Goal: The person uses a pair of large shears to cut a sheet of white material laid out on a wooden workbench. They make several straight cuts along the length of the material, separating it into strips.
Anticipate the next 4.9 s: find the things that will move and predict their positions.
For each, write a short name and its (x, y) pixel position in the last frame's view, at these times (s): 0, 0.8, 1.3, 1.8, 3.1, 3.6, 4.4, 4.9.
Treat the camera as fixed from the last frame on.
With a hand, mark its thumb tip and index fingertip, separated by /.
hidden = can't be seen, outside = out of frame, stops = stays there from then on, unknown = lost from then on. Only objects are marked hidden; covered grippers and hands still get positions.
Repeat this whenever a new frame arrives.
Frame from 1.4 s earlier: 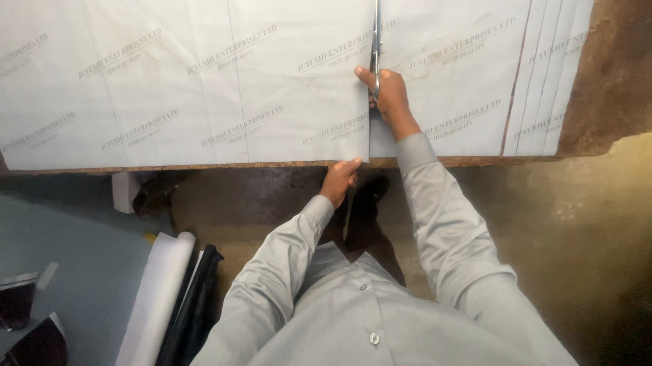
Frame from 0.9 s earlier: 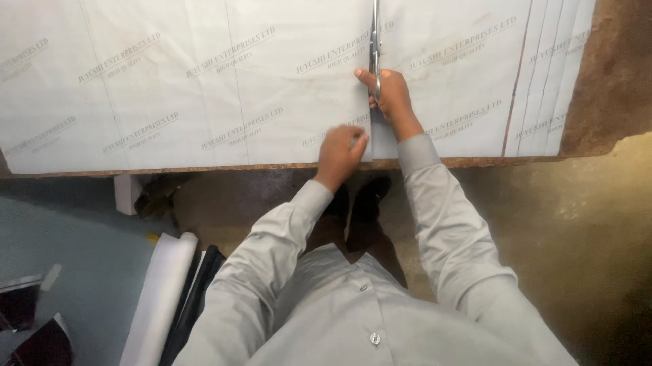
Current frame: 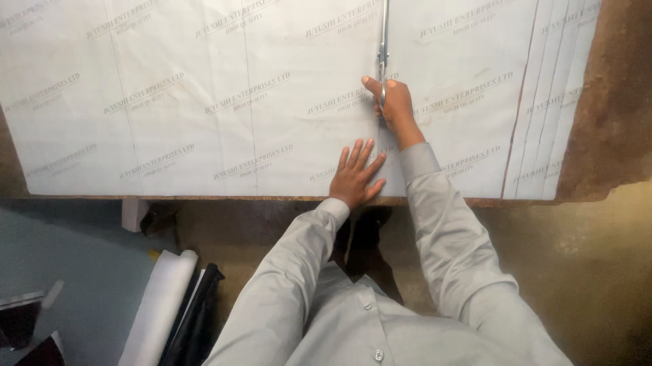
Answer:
large metal shears: (383, 54) outside outside outside outside outside (385, 234) (295, 245)
left hand: (386, 181)/(386, 154) (383, 180)/(384, 154) (383, 178)/(384, 153) (384, 180)/(384, 153) (382, 180)/(383, 152) (381, 180)/(382, 153) (344, 228)/(346, 223) (265, 211)/(269, 206)
right hand: (364, 78)/(376, 96) (362, 7)/(380, 27) outside outside outside (373, 18)/(380, 29) (373, 263)/(376, 266) (296, 275)/(298, 277)

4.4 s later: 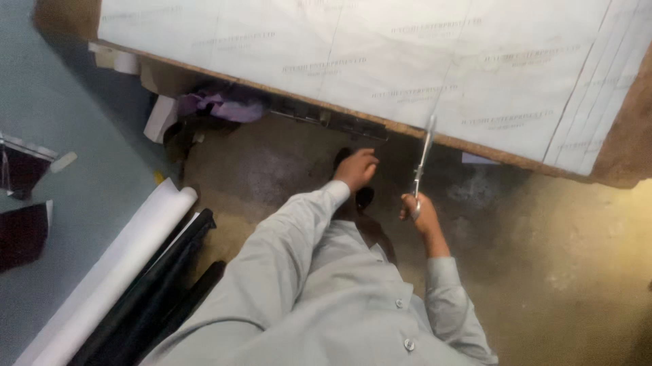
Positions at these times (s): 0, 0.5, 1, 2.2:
large metal shears: (421, 170) (334, 156) (317, 133) (312, 129)
left hand: (376, 165)/(378, 162) (307, 127)/(310, 125) (308, 99)/(313, 105) (306, 84)/(308, 97)
right hand: (402, 196)/(402, 202) (327, 183)/(327, 190) (298, 153)/(303, 162) (295, 149)/(298, 161)

